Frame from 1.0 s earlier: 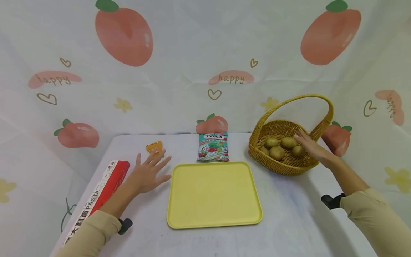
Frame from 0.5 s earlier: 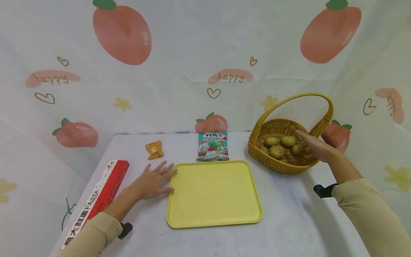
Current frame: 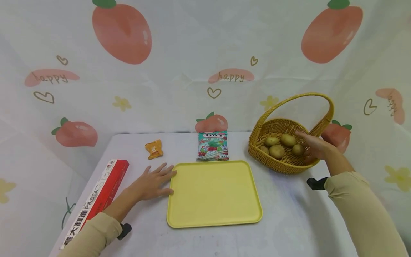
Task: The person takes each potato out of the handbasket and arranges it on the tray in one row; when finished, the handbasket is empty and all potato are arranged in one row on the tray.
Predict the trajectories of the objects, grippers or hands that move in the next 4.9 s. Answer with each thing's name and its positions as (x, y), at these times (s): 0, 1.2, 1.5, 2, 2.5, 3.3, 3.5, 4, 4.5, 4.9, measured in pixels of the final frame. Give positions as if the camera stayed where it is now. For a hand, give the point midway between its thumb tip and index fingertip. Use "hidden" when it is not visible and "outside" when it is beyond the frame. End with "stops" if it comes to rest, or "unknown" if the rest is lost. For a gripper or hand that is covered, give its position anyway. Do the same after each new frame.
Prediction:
small round potato: (298, 149) (294, 148) (292, 142) (266, 149) (229, 156) (192, 168) (187, 168) (180, 169) stops
right hand: (300, 132) (295, 143) (290, 138) (265, 147) (226, 154) (188, 167) (182, 166) (178, 166) (212, 165) (257, 153)

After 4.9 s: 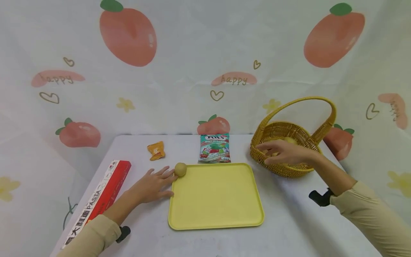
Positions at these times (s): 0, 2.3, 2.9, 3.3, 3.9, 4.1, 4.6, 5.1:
oval potato: (290, 141) (291, 145) (286, 144) (269, 155) (236, 169) (225, 169) (201, 174) (195, 170)
right hand: (259, 155) (290, 142) (285, 143) (267, 155) (232, 169) (222, 170) (196, 174) (193, 170)

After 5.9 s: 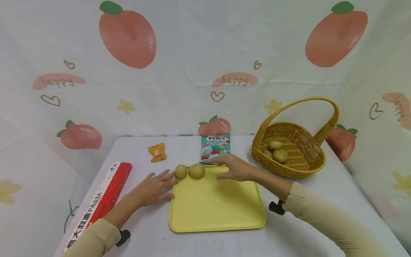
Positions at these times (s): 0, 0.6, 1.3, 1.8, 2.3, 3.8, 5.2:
large potato: (280, 156) (280, 156) (280, 156) (280, 156) hidden (249, 162) (214, 169)
right hand: (210, 171) (266, 151) (281, 147) unknown

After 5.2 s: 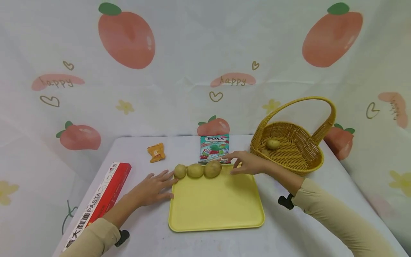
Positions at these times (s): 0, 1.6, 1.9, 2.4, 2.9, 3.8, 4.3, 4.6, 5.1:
small yellow potato: (272, 144) (272, 144) (272, 144) (271, 144) (277, 141) (260, 157) (234, 169) (228, 170) (228, 171)

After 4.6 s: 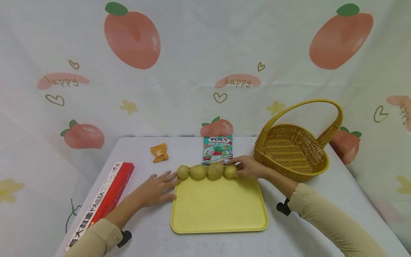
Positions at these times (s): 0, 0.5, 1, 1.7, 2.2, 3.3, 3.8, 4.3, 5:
brownish potato: hidden hidden hidden hidden hidden (269, 155) (269, 153) (277, 154) (257, 168)
right hand: (229, 171) (231, 171) (251, 160) (270, 149) (271, 148) (267, 157) (268, 155) (274, 152) (256, 168)

